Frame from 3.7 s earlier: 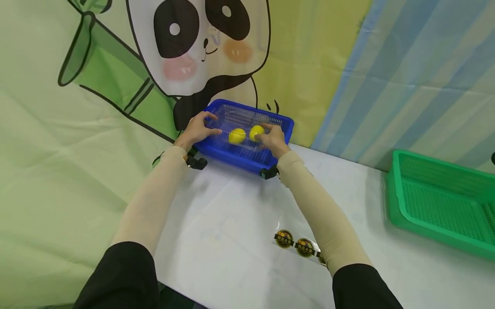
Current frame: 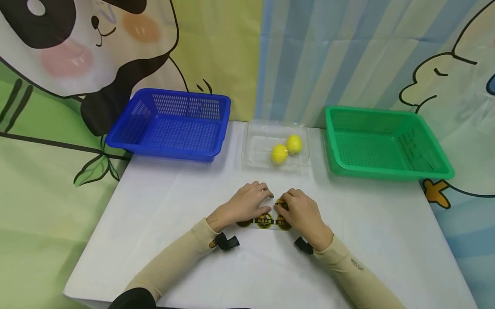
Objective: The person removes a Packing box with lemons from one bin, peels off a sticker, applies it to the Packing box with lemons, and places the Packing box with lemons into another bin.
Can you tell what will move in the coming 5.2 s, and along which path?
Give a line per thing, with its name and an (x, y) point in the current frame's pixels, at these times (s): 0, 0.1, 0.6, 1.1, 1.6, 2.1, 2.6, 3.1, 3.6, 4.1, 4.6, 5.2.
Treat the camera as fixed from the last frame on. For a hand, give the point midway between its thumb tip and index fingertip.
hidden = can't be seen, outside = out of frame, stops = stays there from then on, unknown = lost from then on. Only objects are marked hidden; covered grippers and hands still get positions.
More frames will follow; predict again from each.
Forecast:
round black and gold sticker: (282, 203) (282, 203) (280, 204) (280, 205) (280, 206) hidden hidden hidden (304, 192) (293, 171) (288, 173) (280, 160)
left hand: (270, 204) (270, 205) (271, 207) (271, 209) (271, 209) (270, 209) (270, 209) (270, 209) (270, 209) (284, 178) (279, 172) (273, 154)
right hand: (276, 208) (275, 209) (276, 209) (275, 211) (276, 210) (277, 209) (275, 209) (276, 209) (300, 192) (294, 182) (281, 183) (288, 162)

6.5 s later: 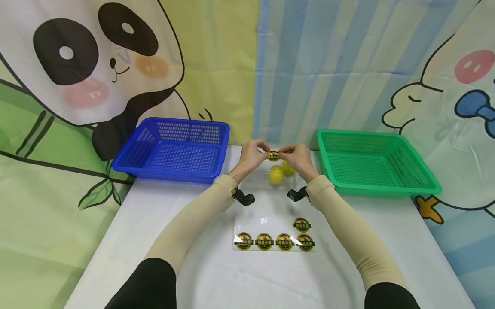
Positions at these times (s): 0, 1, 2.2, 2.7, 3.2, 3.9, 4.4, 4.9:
clear plastic box with two lemons: (274, 167) (274, 167) (274, 167) (274, 167) (274, 165) (283, 154) (332, 141) (373, 150)
round black and gold sticker: (273, 155) (274, 159) (273, 158) (273, 158) (274, 157) (284, 146) (332, 133) (370, 138)
left hand: (267, 152) (268, 155) (272, 171) (261, 166) (251, 166) (260, 155) (308, 142) (348, 147)
right hand: (277, 154) (276, 157) (276, 162) (291, 159) (297, 166) (312, 154) (365, 141) (402, 145)

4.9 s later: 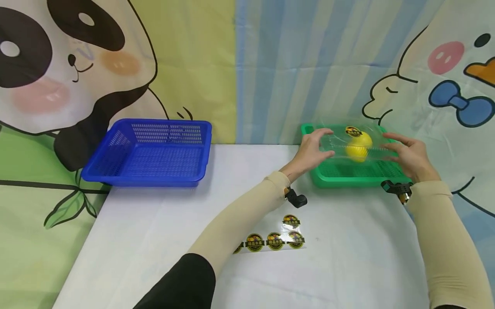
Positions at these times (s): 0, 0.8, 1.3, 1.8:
clear plastic box with two lemons: (357, 143) (354, 153) stops
round black and gold sticker: (353, 131) (354, 145) stops
left hand: (333, 141) (339, 157) (344, 160) (343, 161)
right hand: (383, 137) (383, 149) (386, 151) (383, 155)

